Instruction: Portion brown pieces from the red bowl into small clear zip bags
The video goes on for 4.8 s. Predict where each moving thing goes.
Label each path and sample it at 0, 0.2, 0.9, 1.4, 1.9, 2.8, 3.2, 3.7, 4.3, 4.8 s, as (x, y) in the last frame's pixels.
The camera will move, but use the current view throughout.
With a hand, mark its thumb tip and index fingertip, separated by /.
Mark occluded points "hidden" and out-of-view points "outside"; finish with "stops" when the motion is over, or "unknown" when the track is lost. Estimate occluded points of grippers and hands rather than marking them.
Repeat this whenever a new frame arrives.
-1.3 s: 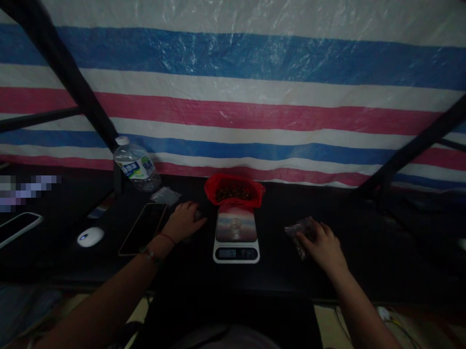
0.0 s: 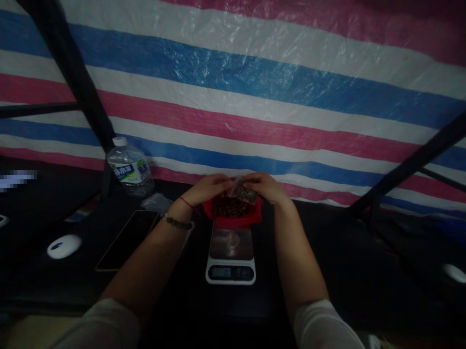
small clear zip bag: (243, 192) (239, 196) (238, 205) (239, 204) (237, 206) (238, 201) (236, 201) (241, 202) (243, 200) (240, 197)
left hand: (233, 183)/(232, 190) (235, 191)/(233, 194) (243, 202)/(239, 207) (242, 203)/(240, 207) (242, 203)/(238, 208) (230, 198)/(230, 204) (227, 194)/(224, 199) (221, 204)/(224, 207) (223, 206)/(228, 208) (227, 208)/(233, 203)
right hand: (243, 188)/(240, 184) (240, 189)/(236, 185) (240, 207)/(239, 211) (239, 207)/(238, 214) (238, 207)/(236, 214) unknown

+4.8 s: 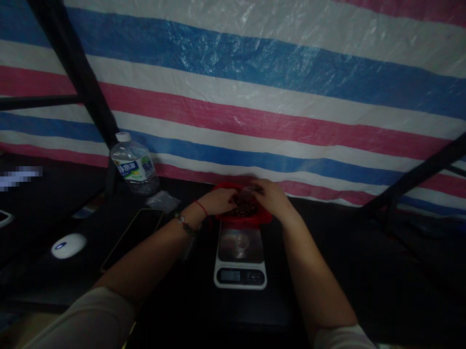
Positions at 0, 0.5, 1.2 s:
left hand: (235, 206)/(241, 201) (236, 205)/(235, 206) (233, 197)/(232, 199)

